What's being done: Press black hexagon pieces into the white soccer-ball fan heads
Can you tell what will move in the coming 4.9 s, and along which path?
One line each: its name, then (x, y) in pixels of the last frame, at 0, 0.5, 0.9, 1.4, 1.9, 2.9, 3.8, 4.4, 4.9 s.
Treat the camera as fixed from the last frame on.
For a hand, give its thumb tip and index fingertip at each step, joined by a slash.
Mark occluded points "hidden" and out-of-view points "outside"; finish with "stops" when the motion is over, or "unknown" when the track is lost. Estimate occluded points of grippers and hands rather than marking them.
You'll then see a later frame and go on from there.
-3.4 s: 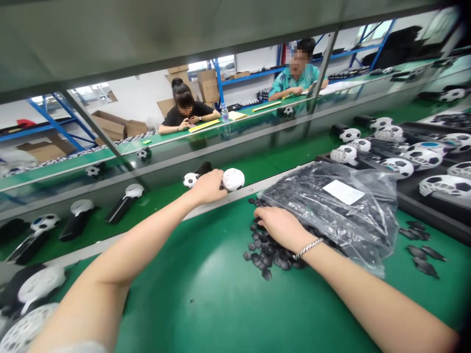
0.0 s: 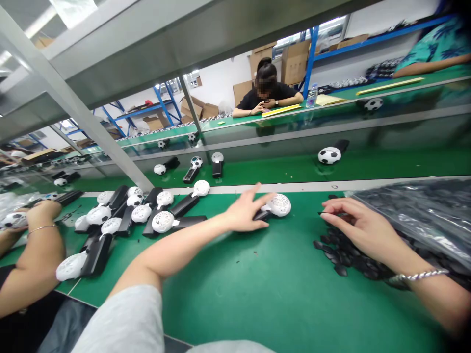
white soccer-ball fan with black handle: (271, 208) (215, 193) stops
white soccer-ball fan with black handle: (217, 163) (217, 163) (246, 177) (307, 206) (303, 208) (311, 210) (308, 204) (299, 207) (297, 209)
left hand: (263, 221)/(269, 190) (232, 193)/(228, 169) unknown
right hand: (325, 214)/(325, 215) (351, 209)/(354, 213) (357, 202)/(354, 203) (323, 215)/(322, 216) (306, 224)/(309, 226) (307, 225)/(304, 206) (335, 216)/(330, 217) (324, 216)/(316, 216) (310, 225)/(309, 227)

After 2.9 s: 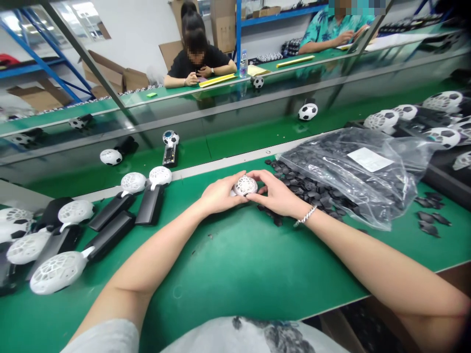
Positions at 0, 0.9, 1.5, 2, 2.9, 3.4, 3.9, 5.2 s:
white soccer-ball fan with black handle: (245, 186) (233, 184) (236, 186) (237, 186) (235, 187) (240, 188) (241, 188) (237, 184)
left hand: (248, 200)/(246, 172) (225, 189)/(242, 172) (227, 189)/(246, 173) (251, 204)/(246, 173) (244, 208)/(250, 180) (245, 207)/(254, 184) (246, 208)/(253, 183) (243, 196)/(244, 175)
right hand: (249, 195)/(245, 178) (269, 179)/(266, 181) (261, 183)/(255, 184) (252, 194)/(252, 197) (274, 175)/(273, 177) (271, 181)/(267, 180) (257, 191)/(253, 192) (268, 173)/(267, 176)

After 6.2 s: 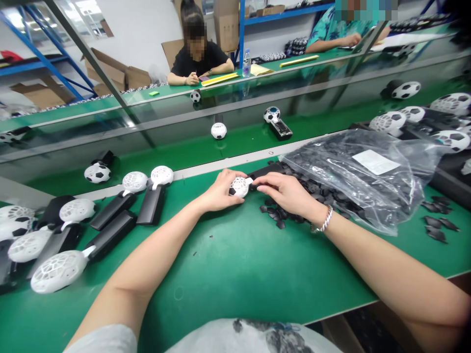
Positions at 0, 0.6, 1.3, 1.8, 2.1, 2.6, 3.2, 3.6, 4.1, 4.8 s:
white soccer-ball fan with black handle: (244, 184) (243, 186) (247, 166) (241, 127) stops
white soccer-ball fan with black handle: (219, 127) (219, 127) (219, 127) (219, 127) (264, 108) (253, 186) (245, 198) (240, 195) stops
left hand: (242, 201)/(247, 178) (249, 200)/(250, 180) (243, 181)/(245, 164) (234, 135)/(229, 117) (257, 131)/(258, 115) (253, 199)/(240, 181) (254, 204)/(240, 178) (244, 201)/(243, 172) (249, 200)/(244, 172) (234, 198)/(241, 175)
right hand: (260, 187)/(253, 186) (250, 193)/(250, 195) (259, 178)/(261, 177) (277, 208)/(268, 195) (280, 186)/(276, 193) (274, 181)/(272, 180) (273, 179)/(270, 180) (254, 194)/(252, 195) (248, 196)/(248, 189) (272, 174)/(270, 170)

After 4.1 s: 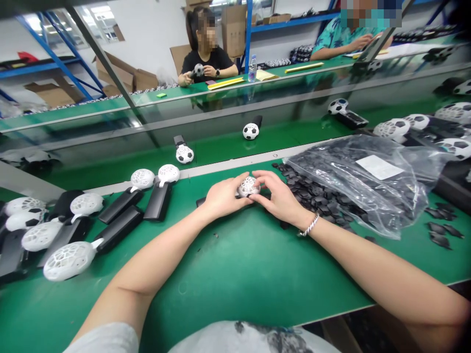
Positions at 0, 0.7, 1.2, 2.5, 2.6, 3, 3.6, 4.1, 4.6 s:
left hand: (253, 200)/(249, 173) (238, 197)/(245, 175) (232, 193)/(256, 179) (257, 203)/(251, 178) (257, 203)/(252, 178) (254, 210)/(253, 181) (245, 204)/(253, 183) (247, 207)/(255, 183) (247, 208)/(255, 184)
right hand: (253, 196)/(253, 189) (276, 175)/(274, 172) (276, 186)/(274, 185) (256, 196)/(257, 190) (256, 197)/(255, 183) (264, 172)/(263, 170) (274, 179)/(277, 182) (263, 190)/(264, 190) (263, 189)/(257, 190)

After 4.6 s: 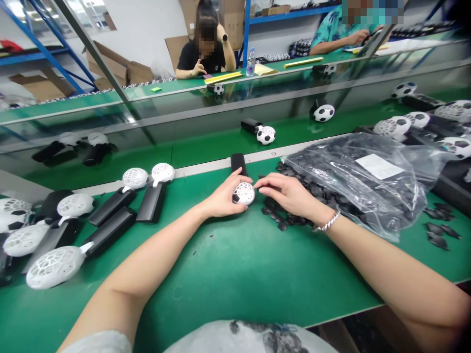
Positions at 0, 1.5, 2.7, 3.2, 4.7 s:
white soccer-ball fan with black handle: (243, 189) (235, 181) (244, 188) (243, 188) (238, 121)
white soccer-ball fan with black handle: (96, 146) (96, 146) (96, 146) (96, 146) (176, 127)
left hand: (244, 208)/(253, 184) (236, 192)/(236, 175) (246, 201)/(250, 182) (249, 199)/(250, 182) (185, 132)/(180, 130)
right hand: (261, 189)/(255, 190) (269, 175)/(265, 175) (258, 189)/(255, 190) (251, 193)/(249, 194) unknown

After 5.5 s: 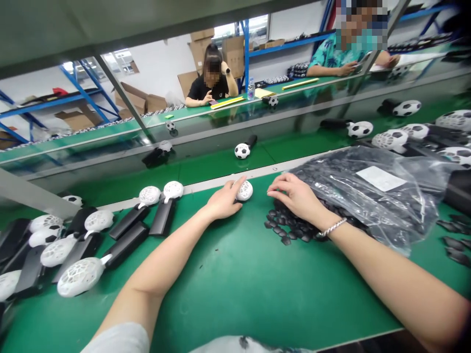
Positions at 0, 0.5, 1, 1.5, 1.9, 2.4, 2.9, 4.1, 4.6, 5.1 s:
white soccer-ball fan with black handle: (242, 192) (246, 196) (246, 195) (246, 194) (248, 193) (240, 195) (243, 198) (244, 196) (243, 196) (253, 146)
left hand: (241, 206)/(246, 176) (246, 207)/(249, 179) (247, 207)/(250, 180) (254, 206)/(250, 182) (255, 205)/(252, 184) (231, 201)/(250, 184) (235, 201)/(256, 187) (259, 211)/(256, 190) (260, 212)/(256, 186) (266, 146)/(253, 137)
right hand: (270, 191)/(268, 193) (266, 196)/(261, 195) (261, 200)/(257, 202) (256, 202)/(255, 202) (255, 201)/(255, 189) (279, 199)/(277, 198) (275, 196)/(270, 196) (256, 207)/(258, 199) (297, 178)/(304, 171) unknown

